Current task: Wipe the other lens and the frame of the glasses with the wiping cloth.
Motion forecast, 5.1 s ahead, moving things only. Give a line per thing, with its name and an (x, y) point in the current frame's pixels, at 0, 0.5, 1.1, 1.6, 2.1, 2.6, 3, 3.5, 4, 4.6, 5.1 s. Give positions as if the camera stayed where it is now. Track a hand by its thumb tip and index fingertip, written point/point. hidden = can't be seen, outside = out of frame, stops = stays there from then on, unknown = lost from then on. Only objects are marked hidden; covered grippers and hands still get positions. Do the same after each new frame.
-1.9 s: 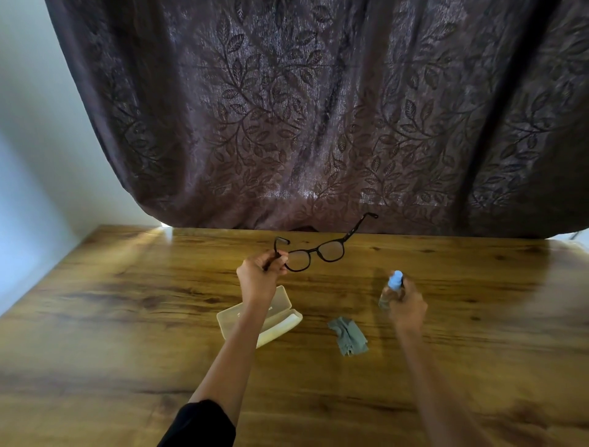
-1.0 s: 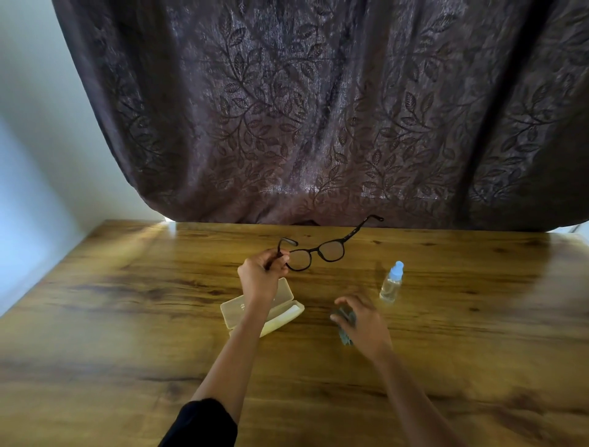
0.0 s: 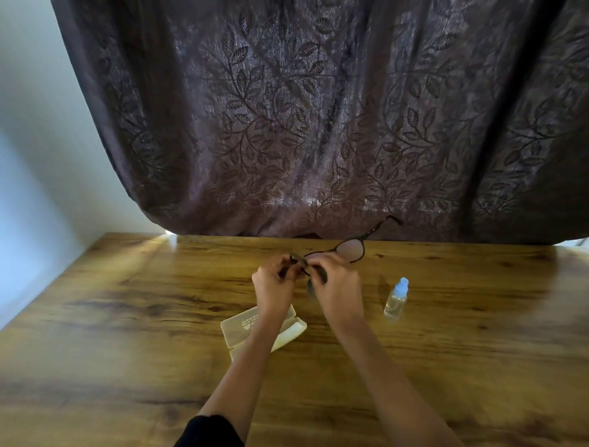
grey-green wiping cloth: (313, 276) (317, 261) (319, 260) (320, 256) (318, 259) (319, 258) (320, 259) (325, 255) (318, 264) (315, 273) (344, 258)
right hand: (310, 267)/(309, 260) (326, 266)/(323, 254) (320, 267)/(321, 259) (321, 266)/(321, 258) (317, 270)/(316, 262) (320, 266)/(321, 257) (318, 265)/(319, 258) (328, 261)/(326, 254) (314, 271)/(314, 262) (314, 276)/(313, 267) (345, 262)/(346, 253)

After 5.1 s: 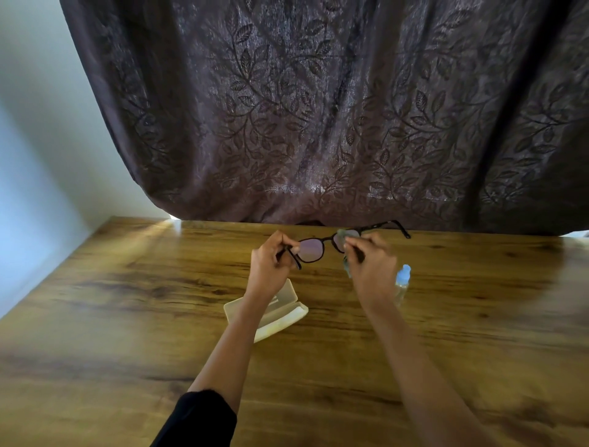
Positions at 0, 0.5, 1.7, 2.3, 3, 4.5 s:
grey-green wiping cloth: (347, 243) (343, 245) (350, 251) (342, 257) (337, 257) (339, 245)
right hand: (347, 248)/(349, 239) (342, 248)/(341, 243) (355, 249)/(352, 240) (346, 259)/(342, 245) (341, 261)/(335, 244) (343, 252)/(340, 235)

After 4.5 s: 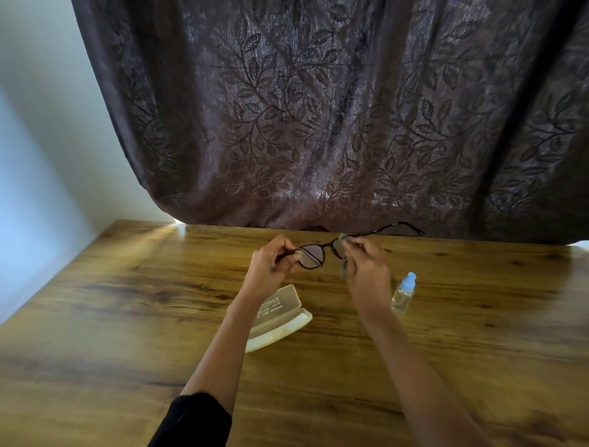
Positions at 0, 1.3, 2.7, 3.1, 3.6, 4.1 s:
black-framed glasses: (329, 246) (311, 240) (314, 254) (317, 250) (316, 249) (311, 250)
grey-green wiping cloth: (344, 252) (313, 257) (324, 258) (336, 257) (358, 259) (356, 260)
left hand: (293, 257)/(292, 257) (300, 246)/(303, 242) (310, 252)/(315, 246) (309, 249)/(312, 241) (304, 250)/(305, 242) (301, 249)/(301, 242)
right hand: (348, 259)/(345, 241) (315, 250)/(309, 234) (327, 257)/(320, 245) (341, 253)/(337, 243) (363, 253)/(361, 246) (359, 253)/(357, 244)

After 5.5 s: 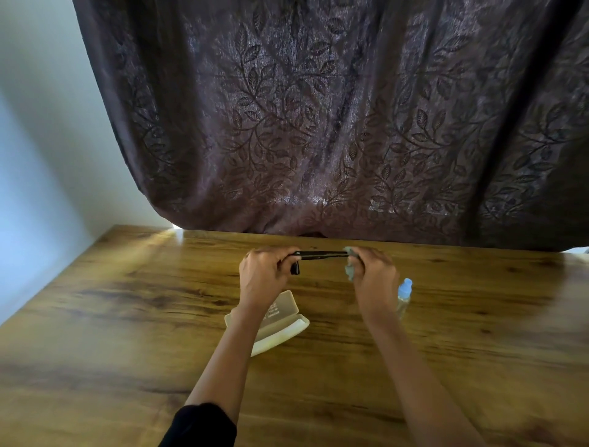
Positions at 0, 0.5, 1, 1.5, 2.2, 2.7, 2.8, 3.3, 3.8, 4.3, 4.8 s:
black-framed glasses: (308, 257) (284, 265) (284, 280) (282, 275) (309, 250) stops
grey-green wiping cloth: (350, 263) (361, 262) (362, 266) (362, 269) (359, 256) (365, 261) (365, 253) (323, 249) (321, 248) (321, 246) (321, 252)
left hand: (298, 255)/(297, 246) (263, 240)/(268, 244) (255, 265)/(263, 270) (264, 267)/(271, 272) (329, 249)/(322, 231) (315, 253)/(313, 248) (314, 251)/(312, 247) (309, 253)/(311, 251) (307, 251)/(308, 251) (311, 249)/(314, 247) (308, 253)/(315, 250)
right hand: (351, 257)/(351, 248) (366, 250)/(371, 240) (365, 250)/(365, 254) (352, 237)/(346, 251) (369, 227)/(360, 236) (374, 231)/(385, 243) (373, 224)/(383, 236) (328, 255)/(317, 237) (324, 255)/(319, 235) (325, 256)/(319, 234) (326, 258)/(317, 240)

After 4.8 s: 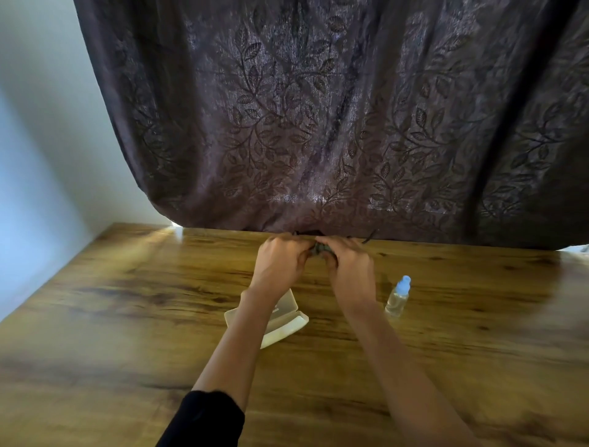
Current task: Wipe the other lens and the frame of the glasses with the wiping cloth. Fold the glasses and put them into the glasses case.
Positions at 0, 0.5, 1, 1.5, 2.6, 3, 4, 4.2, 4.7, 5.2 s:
black-framed glasses: (313, 246) (311, 245) (310, 247) (309, 248) (290, 246) (292, 256) (314, 246) stops
grey-green wiping cloth: (321, 249) (322, 247) (324, 248) (329, 248) (359, 264) (347, 318) stops
left hand: (308, 250)/(315, 247) (302, 253)/(313, 245) (303, 247)/(308, 250) (298, 245)/(306, 245) (282, 238)/(281, 232) (283, 242)/(282, 237) (278, 234)/(284, 226) (274, 237)/(279, 225) (276, 237)/(270, 213) (276, 238)/(279, 219)
right hand: (326, 255)/(317, 237) (329, 256)/(322, 237) (335, 252)/(324, 238) (336, 251)/(330, 239) (360, 265)/(356, 255) (351, 316)/(343, 304) (357, 237)/(361, 227) (347, 241)/(348, 229) (346, 252)/(341, 243) (350, 254)/(346, 245)

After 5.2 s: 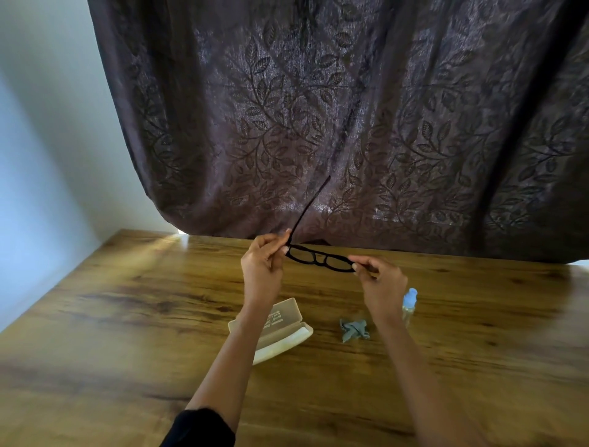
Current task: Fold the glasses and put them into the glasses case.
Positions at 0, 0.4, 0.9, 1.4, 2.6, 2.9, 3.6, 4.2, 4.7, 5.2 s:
black-framed glasses: (320, 259) (324, 264) (321, 263) (312, 259) (275, 303) (273, 308) (282, 325) (281, 337) (279, 343) (278, 343)
left hand: (281, 248)/(284, 230) (279, 260)/(301, 246) (293, 259)/(295, 243) (273, 248)/(277, 249) (224, 321)/(219, 324) (230, 331)/(228, 331) (238, 332)/(240, 325) (241, 334)/(243, 323) (241, 341)/(242, 328) (237, 341)/(233, 336)
right hand: (356, 265)/(351, 256) (360, 266)/(357, 257) (357, 265)/(355, 257) (346, 253)/(342, 250) (304, 294)/(305, 295) (302, 298)/(301, 299) (310, 312)/(307, 313) (308, 323)/(311, 324) (304, 331)/(311, 331) (300, 339)/(309, 334)

